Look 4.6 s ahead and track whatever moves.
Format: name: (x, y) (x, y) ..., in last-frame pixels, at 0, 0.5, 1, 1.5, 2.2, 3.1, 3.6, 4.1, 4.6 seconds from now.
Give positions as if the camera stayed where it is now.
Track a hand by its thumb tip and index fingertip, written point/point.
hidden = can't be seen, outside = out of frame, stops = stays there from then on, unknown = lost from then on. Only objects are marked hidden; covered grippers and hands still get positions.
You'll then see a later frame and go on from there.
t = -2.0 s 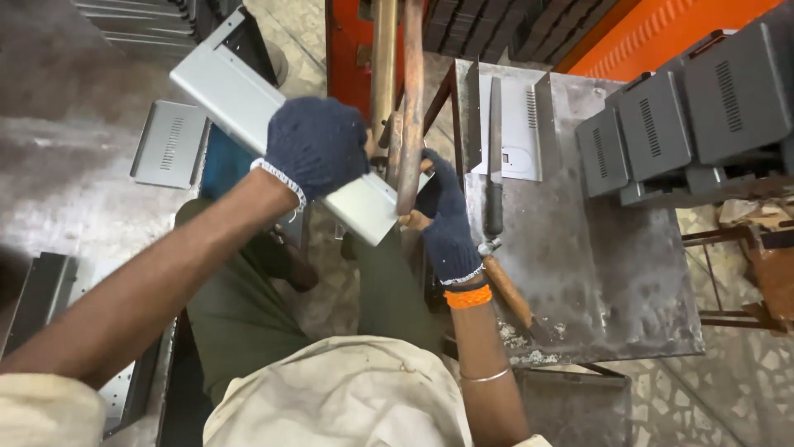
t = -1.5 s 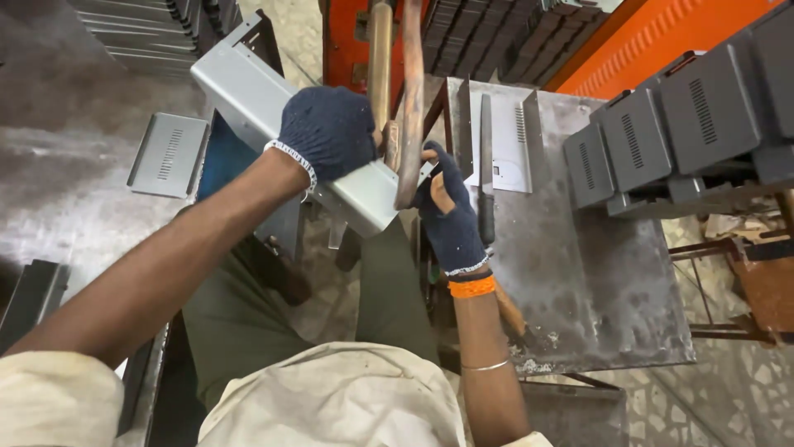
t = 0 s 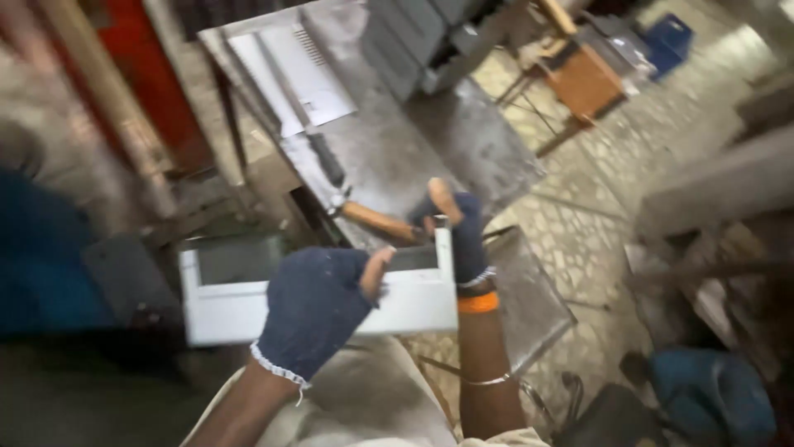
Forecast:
grey sheet-metal chassis: (320, 288) (486, 168) (499, 150) (465, 140) stops
left hand: (382, 256)/(362, 292) (412, 222)/(412, 197) (403, 218)/(400, 198) (231, 245)/(233, 233) outside outside outside outside outside
right hand: (441, 177)/(418, 219) (440, 180)/(452, 183) (437, 170)/(454, 160) (271, 251)/(271, 232) outside (14, 258)/(50, 187) (32, 219)/(76, 160) outside (308, 47)/outside

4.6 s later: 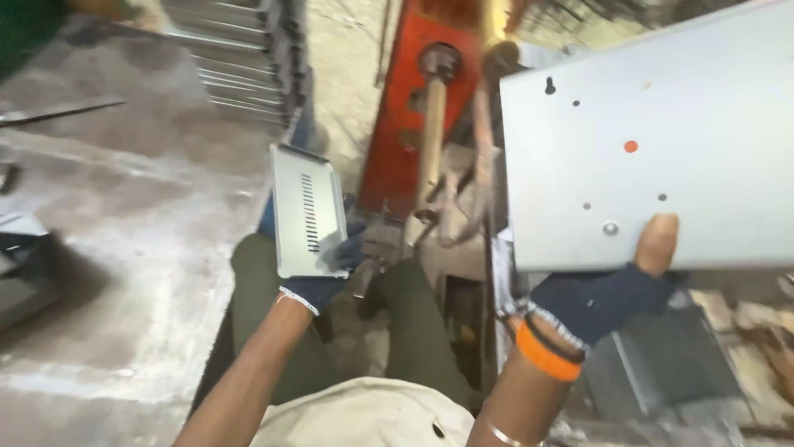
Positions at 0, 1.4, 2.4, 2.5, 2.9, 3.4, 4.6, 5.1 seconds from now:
grey sheet-metal chassis: (651, 149) (514, 225) (518, 199) (513, 198) (517, 191) (523, 201) (525, 215) (525, 219)
small vented metal panel: (309, 211) (431, 213) (443, 214) (440, 210) (442, 206) (443, 212) (481, 282) (486, 287)
left hand: (289, 204)/(350, 199) (418, 222)/(435, 249) (459, 276)/(418, 198) (456, 274)/(415, 197) (455, 273)/(418, 195) (440, 263)/(422, 202) (450, 221)/(466, 213) (451, 223)/(465, 216)
right hand: (656, 235)/(678, 206) (503, 271)/(498, 257) (508, 242)/(508, 233) (506, 241)/(505, 234) (504, 239)/(501, 231) (521, 239)/(517, 231) (547, 264)/(545, 248) (556, 259)/(552, 248)

